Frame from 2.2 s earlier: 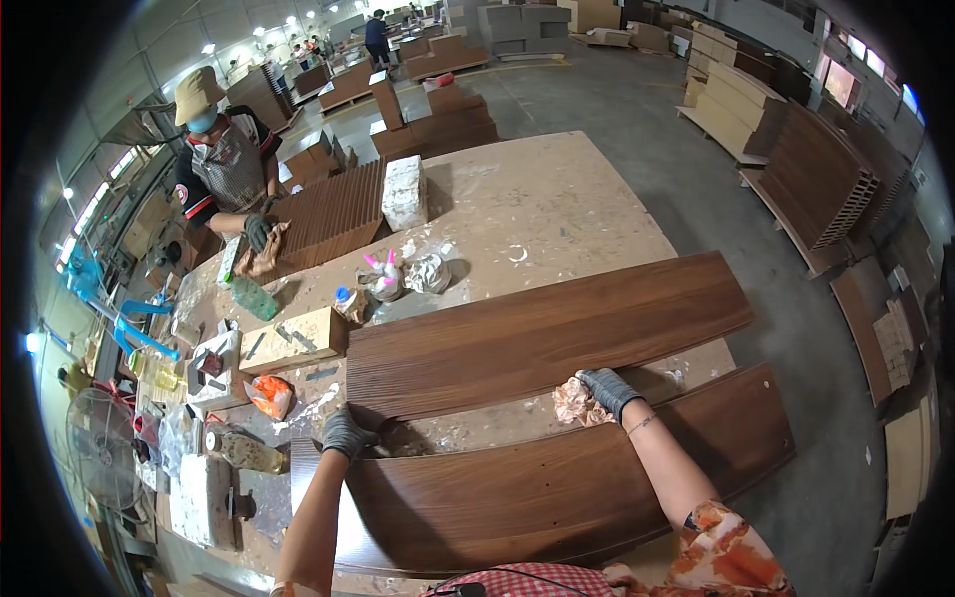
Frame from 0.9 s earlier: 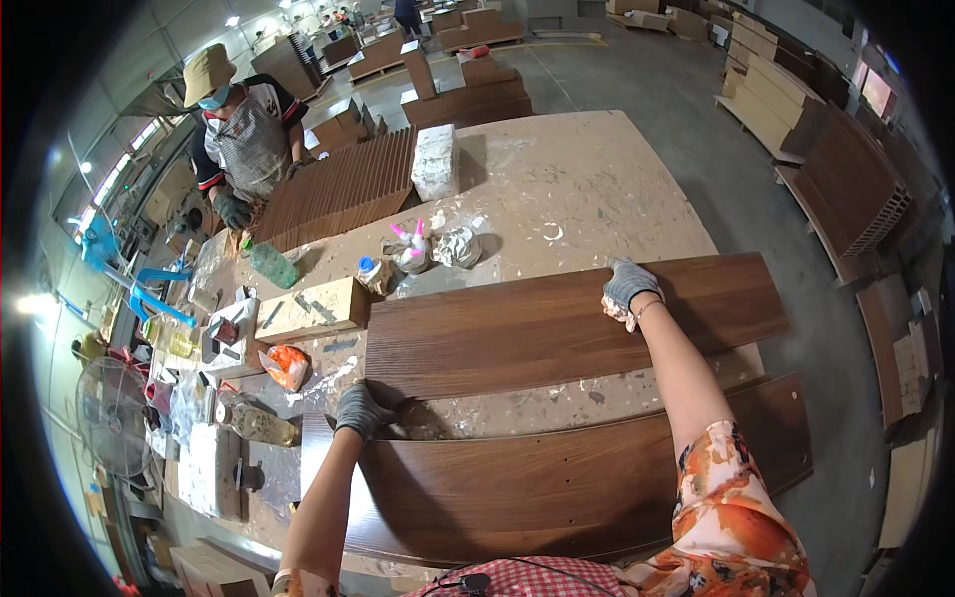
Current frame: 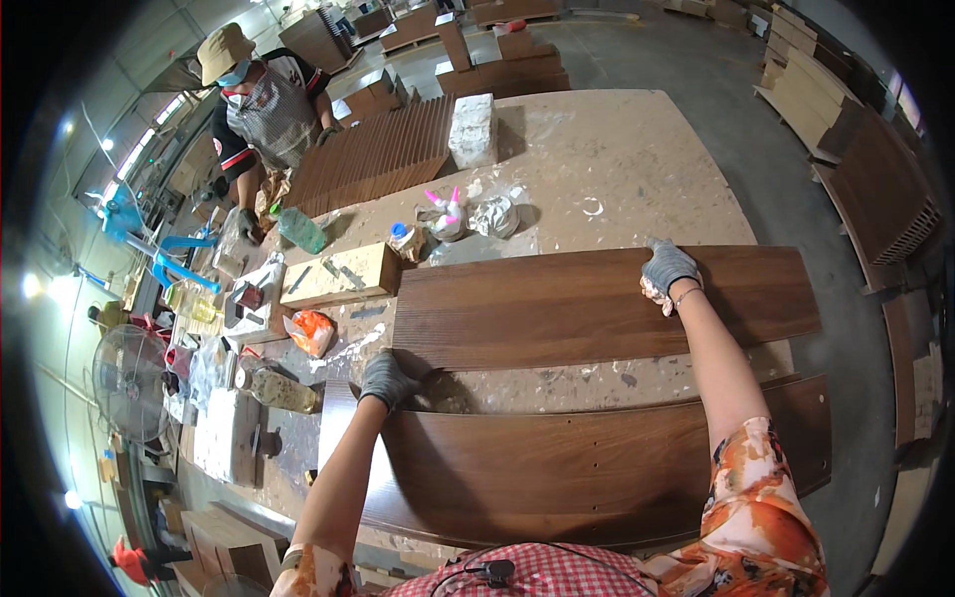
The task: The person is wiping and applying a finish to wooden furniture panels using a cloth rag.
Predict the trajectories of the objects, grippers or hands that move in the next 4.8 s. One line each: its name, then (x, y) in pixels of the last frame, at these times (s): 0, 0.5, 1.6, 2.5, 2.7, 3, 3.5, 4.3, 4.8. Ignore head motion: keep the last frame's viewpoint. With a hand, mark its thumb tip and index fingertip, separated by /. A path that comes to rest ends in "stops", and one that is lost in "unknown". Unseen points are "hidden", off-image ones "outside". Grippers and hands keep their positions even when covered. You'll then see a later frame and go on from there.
crumpled pink and white cloth rag: (655, 290) (668, 291) (367, 438) (611, 456) (530, 484) (791, 389) (681, 408) (711, 461) (815, 431)
long notched brown wooden panel: (604, 306) (613, 287) stops
left hand: (422, 388)/(391, 359) (402, 375)/(374, 339) (337, 515)/(337, 504) (344, 424)/(322, 413) (348, 422)/(327, 412) (341, 429)/(324, 419) (340, 423)/(328, 414) (336, 422)/(326, 412) (342, 431)/(327, 419)
right hand: (649, 267)/(647, 251) (670, 264)/(673, 245) (359, 457)/(346, 426) (580, 458)/(593, 438) (504, 485)/(510, 455) (762, 378)/(767, 354) (663, 397)/(684, 374) (701, 457)/(726, 434) (818, 426)/(832, 415)

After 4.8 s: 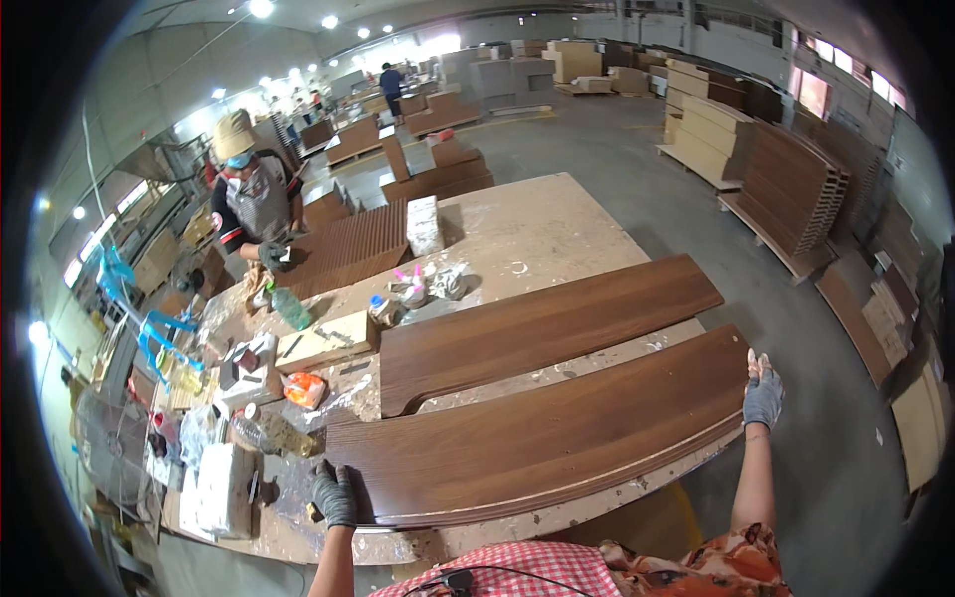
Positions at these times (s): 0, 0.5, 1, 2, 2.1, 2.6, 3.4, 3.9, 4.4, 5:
crumpled pink and white cloth rag: (754, 373) (764, 353) (505, 438) (458, 472) (458, 472) (458, 472) (454, 476) (487, 453) (409, 446) (411, 445)
small yellow-brown sponge pad: (313, 512) (313, 512) (313, 512) (512, 437) (518, 441) (493, 436) (498, 417) (501, 406) (414, 375) (374, 391)
left hand: (339, 471)/(323, 464) (377, 468)/(352, 459) (374, 464)/(349, 453) (329, 500)/(317, 494) (323, 492)/(313, 486) (368, 456)/(378, 441) (443, 464)/(445, 448) (475, 469)/(449, 445) (397, 458)/(384, 438) (394, 454)/(385, 437)
right hand: (754, 367)/(765, 356) (767, 336)/(761, 326) (496, 447)/(486, 421) (530, 422)/(516, 415) (536, 425)/(522, 420) (503, 432)/(486, 424) (470, 464)/(452, 453) (519, 389)/(503, 390) (411, 370)/(405, 363) (370, 393)/(370, 384)

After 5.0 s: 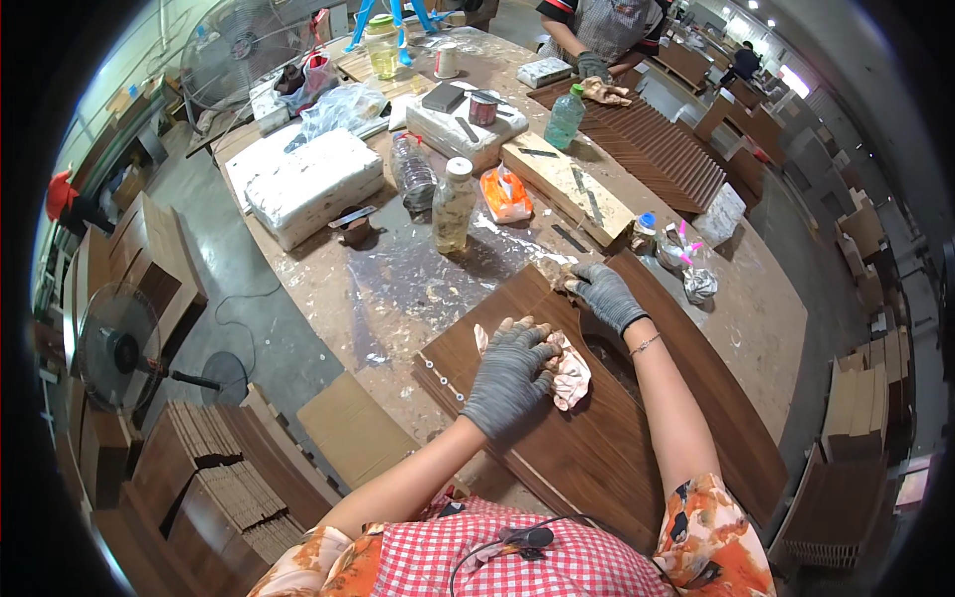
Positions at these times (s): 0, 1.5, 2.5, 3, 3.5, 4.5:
crumpled pink and white cloth rag: (552, 367) (547, 365) (546, 365) (545, 363) (541, 360) (527, 348)
small yellow-brown sponge pad: (561, 276) (583, 313) (594, 341) (589, 337) hidden hidden
left hand: (545, 370)/(556, 347) (544, 370)/(553, 348) (541, 371)/(551, 349) (540, 362)/(546, 348) (539, 359)/(544, 346) (530, 353)/(536, 340)
right hand: (569, 284)/(573, 273) (588, 317)/(585, 307) (598, 348)/(594, 337) (588, 339)/(598, 341) (606, 360)/(619, 368) (667, 423)/(673, 431)

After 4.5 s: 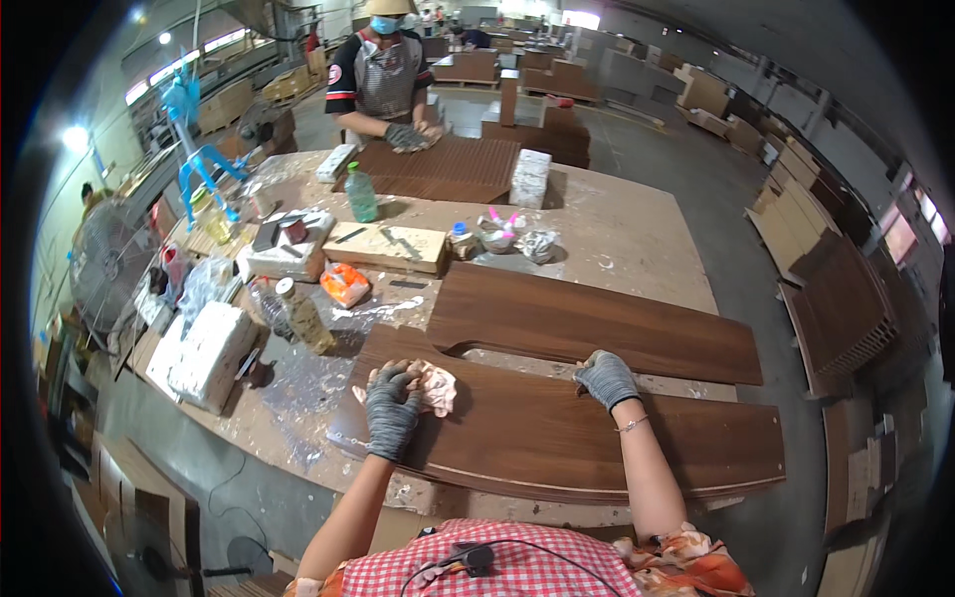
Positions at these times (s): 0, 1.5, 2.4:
crumpled pink and white cloth rag: (421, 387) (397, 392) (472, 400)
left hand: (417, 388)/(415, 375) (387, 403)/(390, 381) (492, 441)/(475, 390)
right hand: (580, 369)/(593, 372) (774, 410)/(782, 412) (523, 404)/(518, 381)

